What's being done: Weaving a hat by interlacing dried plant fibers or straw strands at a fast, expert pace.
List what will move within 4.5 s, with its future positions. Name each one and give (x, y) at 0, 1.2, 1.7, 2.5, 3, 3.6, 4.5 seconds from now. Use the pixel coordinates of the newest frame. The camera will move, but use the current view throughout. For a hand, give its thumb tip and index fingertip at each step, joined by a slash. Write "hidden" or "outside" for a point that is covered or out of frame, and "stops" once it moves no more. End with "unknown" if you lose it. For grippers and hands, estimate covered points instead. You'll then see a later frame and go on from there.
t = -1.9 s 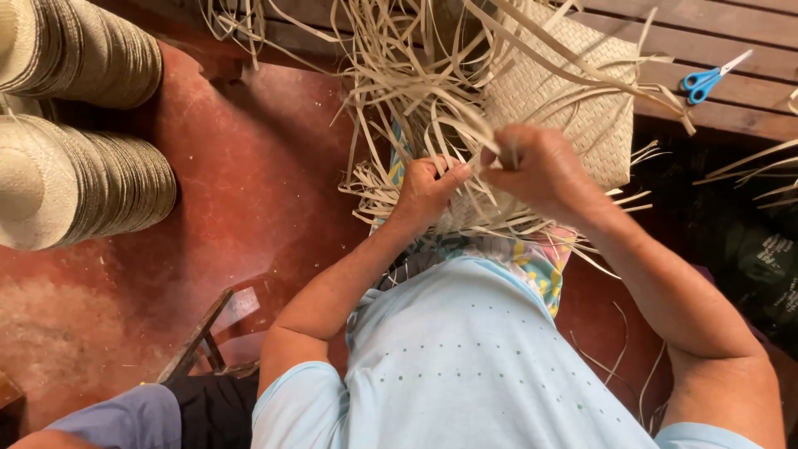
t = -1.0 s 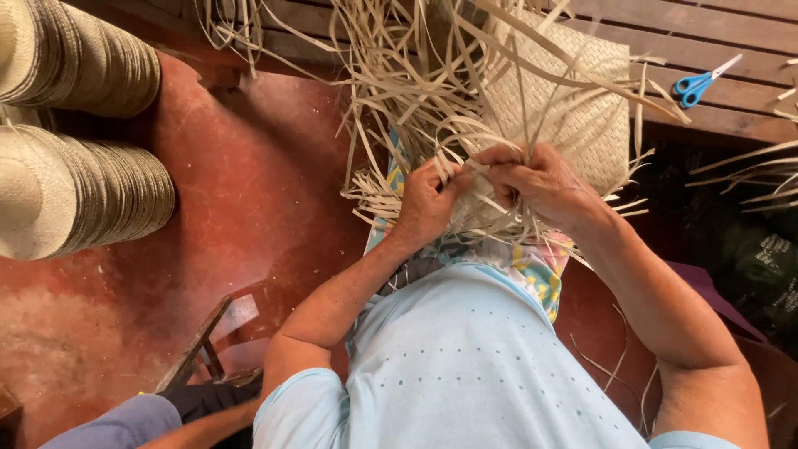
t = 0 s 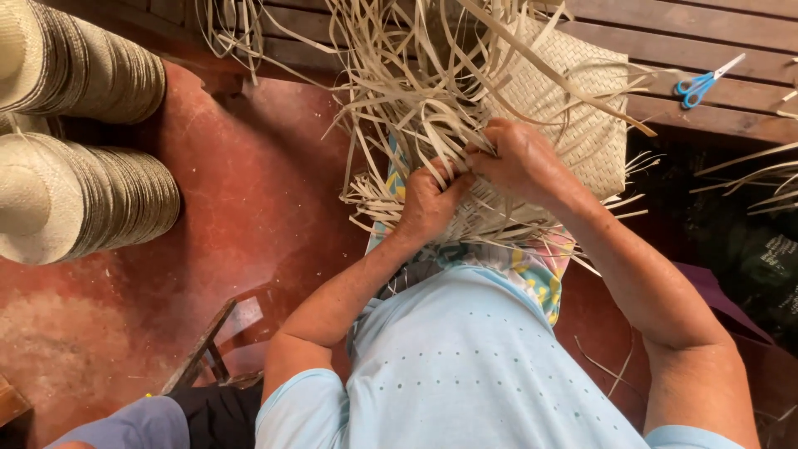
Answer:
partly woven straw hat with loose strands: (524, 115) (526, 131) (524, 127) (541, 124) (554, 129) (509, 124) (517, 70)
left hand: (468, 178)/(468, 183) (478, 170)/(472, 154) (382, 143)/(387, 155) (539, 137)/(526, 138) (497, 173)/(487, 168) (493, 190)/(490, 191) (471, 169)/(464, 167)
right hand: (474, 169)/(480, 166) (499, 231)/(506, 228) (508, 235)/(505, 227) (611, 127)/(610, 139) (606, 209)/(644, 190) (510, 8)/outside outside

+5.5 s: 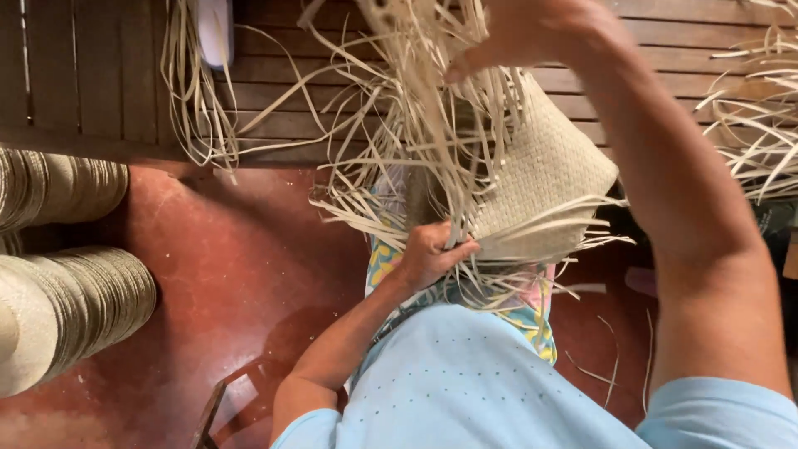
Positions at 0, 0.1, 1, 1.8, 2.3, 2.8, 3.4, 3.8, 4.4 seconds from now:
partly woven straw hat with loose strands: (511, 168) (515, 179) (524, 184) (521, 159) (520, 196) (504, 185) (501, 169) (513, 161) (524, 207)
left hand: (476, 248)/(469, 247) (480, 246)/(471, 244) (489, 249)/(483, 248) (492, 246)/(487, 250) (481, 288)/(471, 284) (477, 286)/(475, 286) (471, 271)/(472, 273) (495, 244)/(482, 245) (469, 201)/(464, 208)

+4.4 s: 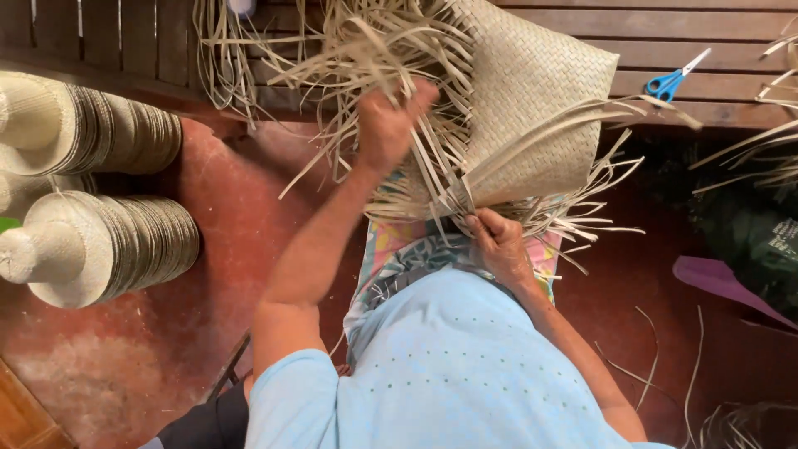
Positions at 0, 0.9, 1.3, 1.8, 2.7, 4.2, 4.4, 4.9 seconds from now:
left hand: (443, 87)/(439, 97) (447, 209)/(453, 199) (395, 142)/(396, 137) (370, 202)/(356, 196) (466, 188)/(465, 179) (460, 161)/(449, 184) (466, 157)/(427, 179) (425, 198)/(418, 199)
right hand: (468, 217)/(467, 227) (481, 219)/(479, 233) (489, 223)/(486, 233) (478, 215)/(475, 226) (468, 226)/(475, 237) (393, 259)/(393, 257) (307, 410)/(320, 409) (456, 198)/(470, 219)

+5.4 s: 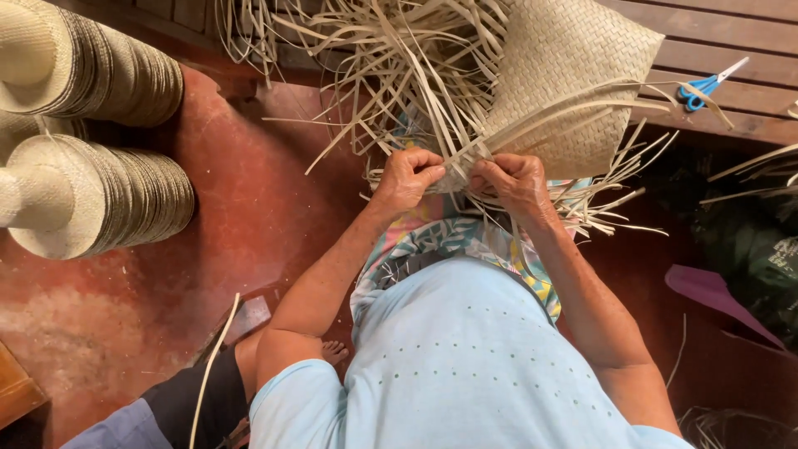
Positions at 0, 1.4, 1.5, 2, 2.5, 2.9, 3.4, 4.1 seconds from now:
right hand: (475, 163)/(472, 175) (457, 138)/(455, 138) (471, 142)/(470, 142) (584, 146)/(576, 127) (458, 157)/(452, 160) (440, 148)/(456, 150) (449, 181)/(452, 180) (471, 190)/(470, 181)

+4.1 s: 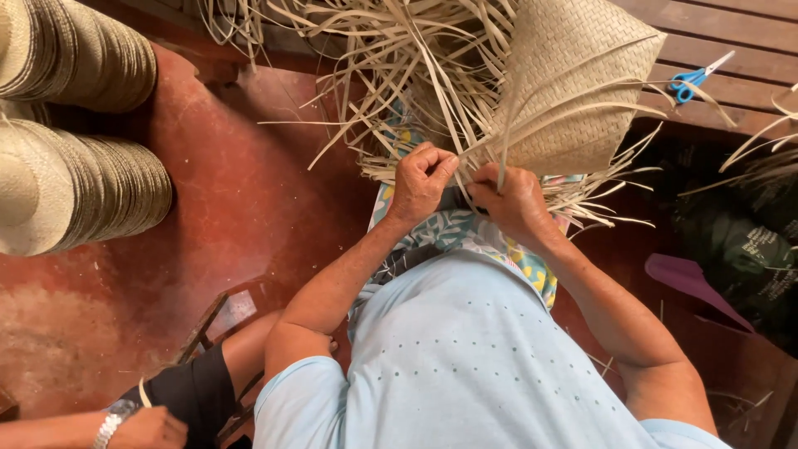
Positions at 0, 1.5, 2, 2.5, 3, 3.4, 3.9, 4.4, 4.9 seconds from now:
left hand: (456, 159)/(456, 165) (462, 161)/(447, 176) (465, 158)/(451, 173) (469, 154)/(457, 172) (473, 158)/(458, 171) (475, 168)/(465, 171) (469, 162)/(468, 164) (472, 154)/(459, 173) (476, 151)/(469, 165)
right hand: (471, 191)/(470, 182) (462, 182)/(462, 177) (480, 165)/(488, 161) (492, 174)/(497, 176) (481, 188)/(486, 195) (478, 148)/(469, 145) (474, 151)/(486, 157) (478, 185)/(489, 180) (488, 195)/(500, 190)

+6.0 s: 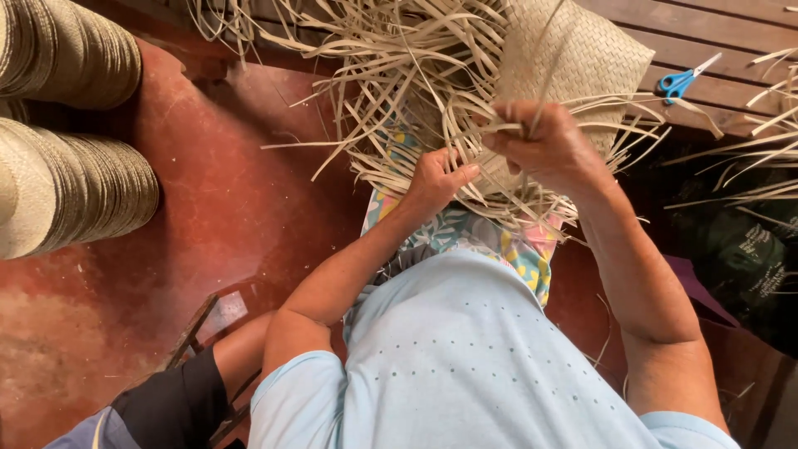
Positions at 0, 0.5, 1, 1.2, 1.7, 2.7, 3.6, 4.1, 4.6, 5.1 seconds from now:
left hand: (478, 169)/(476, 174) (480, 157)/(474, 171) (480, 158)/(452, 175) (484, 158)/(465, 171) (444, 112)/(452, 120) (471, 159)/(462, 159) (468, 153)/(462, 163) (469, 152)/(456, 164) (437, 170)/(430, 177) (444, 176)/(440, 174)
right hand: (495, 142)/(483, 125) (486, 157)/(485, 151) (644, 142)/(678, 144) (636, 204)/(668, 196) (501, 217)/(503, 226) (485, 220)/(497, 222) (471, 150)/(478, 151) (343, 284)/(329, 264) (472, 183)/(500, 183) (469, 187)/(488, 191)

